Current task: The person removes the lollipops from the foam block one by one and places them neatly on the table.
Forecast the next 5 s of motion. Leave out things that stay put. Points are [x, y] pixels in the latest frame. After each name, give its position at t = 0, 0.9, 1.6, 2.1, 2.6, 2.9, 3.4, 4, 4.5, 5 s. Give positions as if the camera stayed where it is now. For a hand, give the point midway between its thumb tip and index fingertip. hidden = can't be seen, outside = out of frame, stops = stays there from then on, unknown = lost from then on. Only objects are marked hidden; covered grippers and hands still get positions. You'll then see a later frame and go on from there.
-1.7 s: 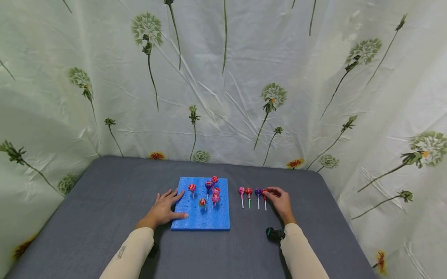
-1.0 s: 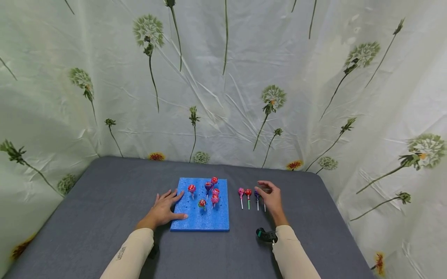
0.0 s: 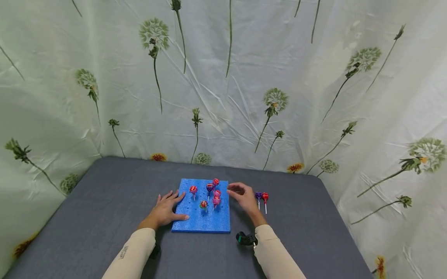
pink lollipop: [217, 194] [218, 193] [218, 194] [223, 191] [232, 189] [239, 189] [250, 188] [264, 187] [272, 193] [275, 196]
right hand: [226, 190] [215, 193] [215, 192] [220, 189] [231, 186] [238, 185] [248, 185] [262, 184] [269, 187] [272, 190]

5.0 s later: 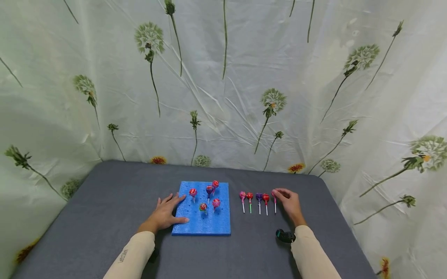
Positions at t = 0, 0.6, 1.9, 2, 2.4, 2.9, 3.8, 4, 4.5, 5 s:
right hand: [273, 192] [274, 196] [273, 197] [273, 196] [278, 193] [272, 192] [236, 199] [230, 200] [216, 203] [212, 204]

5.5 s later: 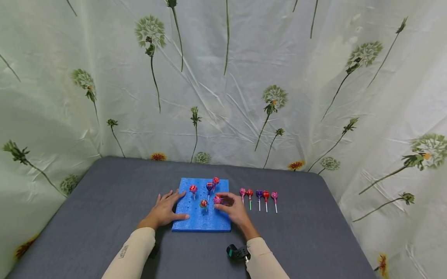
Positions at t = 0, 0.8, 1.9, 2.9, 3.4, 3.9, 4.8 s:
pink lollipop: [218, 201] [226, 200] [243, 210] [241, 216] stops
right hand: [213, 201] [223, 200] [240, 208] [237, 215] [237, 216] [237, 216] [243, 208]

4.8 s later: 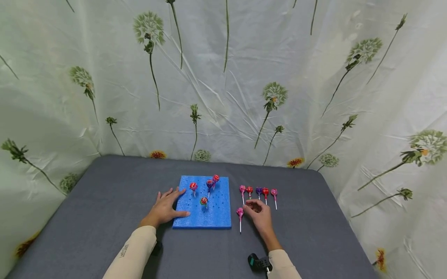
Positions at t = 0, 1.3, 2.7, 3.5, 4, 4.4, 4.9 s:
pink and red lollipop: [216, 178] [216, 179] [220, 177] [229, 186] [234, 193] [240, 197] [248, 204]
right hand: [243, 206] [215, 179] [217, 177] [227, 186] [233, 192] [238, 197] [245, 202]

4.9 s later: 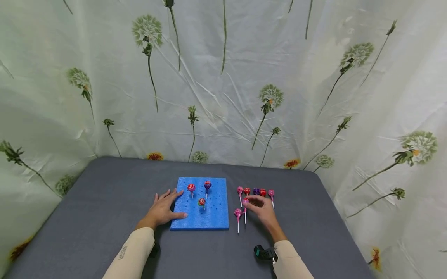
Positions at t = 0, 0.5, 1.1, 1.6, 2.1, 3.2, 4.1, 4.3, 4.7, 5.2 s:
pink and red lollipop: [246, 205] [248, 213] stops
right hand: [243, 203] [247, 210] [246, 213] [245, 214] [245, 213] [224, 193] [205, 183] [204, 183] [203, 185] [203, 187]

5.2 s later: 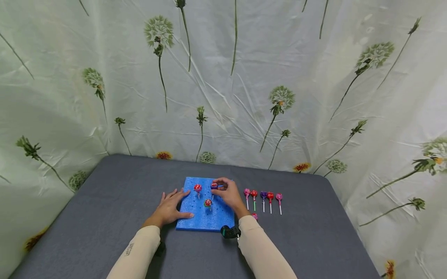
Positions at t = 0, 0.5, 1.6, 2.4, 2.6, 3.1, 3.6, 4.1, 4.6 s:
purple lollipop: [214, 187] [218, 185] [233, 190] [247, 195] [251, 198] [259, 204] [265, 212] [264, 218] [264, 220]
right hand: [210, 187] [213, 185] [230, 190] [245, 195] [249, 197] [258, 204] [264, 211] [263, 216] [262, 219]

